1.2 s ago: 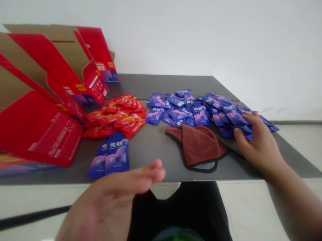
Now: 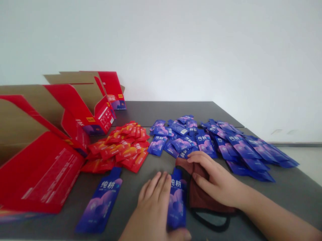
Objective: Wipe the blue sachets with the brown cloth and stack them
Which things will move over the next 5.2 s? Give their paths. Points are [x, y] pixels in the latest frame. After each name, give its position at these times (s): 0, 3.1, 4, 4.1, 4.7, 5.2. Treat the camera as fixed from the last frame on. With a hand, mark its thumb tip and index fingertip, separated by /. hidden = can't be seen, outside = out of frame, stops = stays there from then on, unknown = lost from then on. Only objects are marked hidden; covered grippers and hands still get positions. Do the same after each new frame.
brown cloth with black trim: [206, 193] [191, 180] [218, 231] [216, 223] outside [215, 211]
blue sachet: [176, 199] [173, 186] [177, 193] [179, 197] [178, 193] [182, 197]
right hand: [199, 176]/[188, 164] [185, 190]/[181, 185] [180, 203]/[179, 206] [179, 192]/[178, 195] [190, 217]/[187, 222] [182, 182]/[180, 184]

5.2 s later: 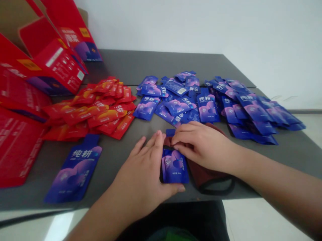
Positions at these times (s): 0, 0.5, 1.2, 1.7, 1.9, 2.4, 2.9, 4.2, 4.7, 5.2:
brown cloth with black trim: [206, 171] [205, 150] [207, 169] [209, 193] [206, 184] [216, 187] [213, 186] [201, 171] [215, 195] [210, 181]
blue sachet: [174, 161] [177, 139] [176, 161] [171, 151] [173, 159] [172, 158] [171, 157] [173, 157] [171, 152] [172, 157]
left hand: [180, 188]/[165, 132] [173, 163]/[181, 140] [188, 183]/[174, 144] [174, 173]/[167, 131] [176, 176]/[167, 133] [172, 176]/[162, 134] [173, 175]/[166, 133] [176, 176]/[165, 132] [168, 174]/[164, 131] [174, 174]/[161, 129]
right hand: [175, 147]/[172, 150] [190, 119]/[190, 116] [185, 140]/[179, 129] [170, 176]/[171, 181] [171, 156]/[172, 160] [179, 167]/[173, 165] [172, 165]/[172, 166] [173, 139]/[171, 141] [179, 184]/[173, 185] [173, 160]/[169, 159]

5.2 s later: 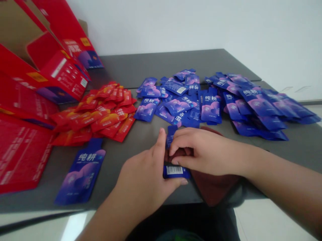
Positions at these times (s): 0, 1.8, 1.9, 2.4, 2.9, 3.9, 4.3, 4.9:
brown cloth with black trim: [214, 181] [210, 154] [210, 154] [210, 154] [210, 154] [210, 154] [208, 161] [213, 157]
blue sachet: [174, 157] [279, 108] [276, 107] hidden hidden hidden hidden hidden
blue sachet: [81, 174] hidden [83, 162] [126, 168] [155, 163] [157, 162] stops
blue sachet: [210, 107] [210, 107] [210, 107] [210, 107] [196, 96] [179, 96] [181, 100] [181, 100]
right hand: [174, 160]/[171, 159] [281, 99]/[282, 101] [281, 99]/[279, 101] [243, 108]/[235, 102] [193, 111]/[199, 103] [175, 102]/[183, 82] [197, 133]/[192, 119] [203, 109]/[205, 101]

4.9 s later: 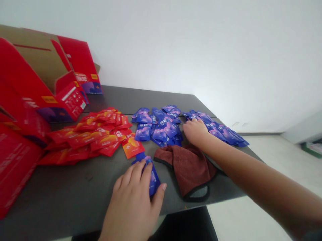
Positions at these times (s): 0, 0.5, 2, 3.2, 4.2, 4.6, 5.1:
brown cloth with black trim: [191, 169] [191, 169] [178, 183] [190, 200] [186, 180] [192, 190] [190, 185]
blue sachet: [151, 175] [151, 176] [159, 185] [157, 173] [160, 175] [160, 173] [161, 175]
red sachet: [132, 146] [132, 146] [125, 142] [122, 146] stops
left hand: [158, 182]/[152, 164] [159, 184]/[153, 164] [145, 157]/[138, 147] [163, 197]/[153, 158] [167, 200]/[157, 155] [170, 209]/[157, 152] [170, 207]/[157, 150]
right hand: [183, 134]/[184, 128] [181, 135]/[179, 133] [158, 167]/[160, 166] [161, 186]/[161, 187] [163, 166]/[160, 167] [165, 179]/[158, 180] [163, 171]/[161, 173]

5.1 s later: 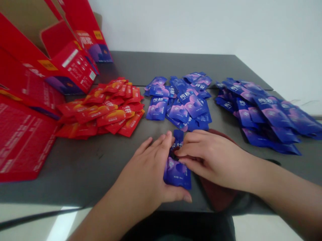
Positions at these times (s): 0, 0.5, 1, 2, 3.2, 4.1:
brown cloth with black trim: [220, 189] [213, 167] [216, 168] [212, 179] [214, 171] [214, 168]
blue sachet: [178, 164] [182, 160] [175, 155] [177, 158] [177, 156] [180, 166]
left hand: [186, 199]/[174, 133] [194, 195]/[190, 153] [179, 171]/[173, 146] [187, 183]/[171, 134] [185, 180]/[167, 132] [191, 199]/[179, 158]
right hand: [181, 161]/[178, 163] [190, 132]/[185, 130] [197, 134]/[191, 122] [176, 147]/[174, 150] [183, 139]/[176, 137] [189, 133]/[183, 131]

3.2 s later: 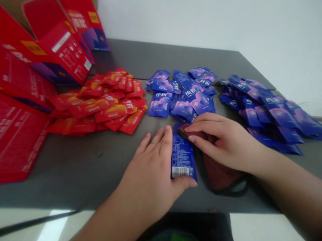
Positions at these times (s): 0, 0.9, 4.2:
brown cloth with black trim: [220, 171] [220, 169] [234, 155]
blue sachet: [183, 155] [185, 166] hidden
left hand: [191, 180]/[172, 130] [197, 200]/[185, 157] [219, 162]/[213, 137]
right hand: [191, 138]/[183, 135] [196, 131]/[189, 130] [269, 77]/[268, 64]

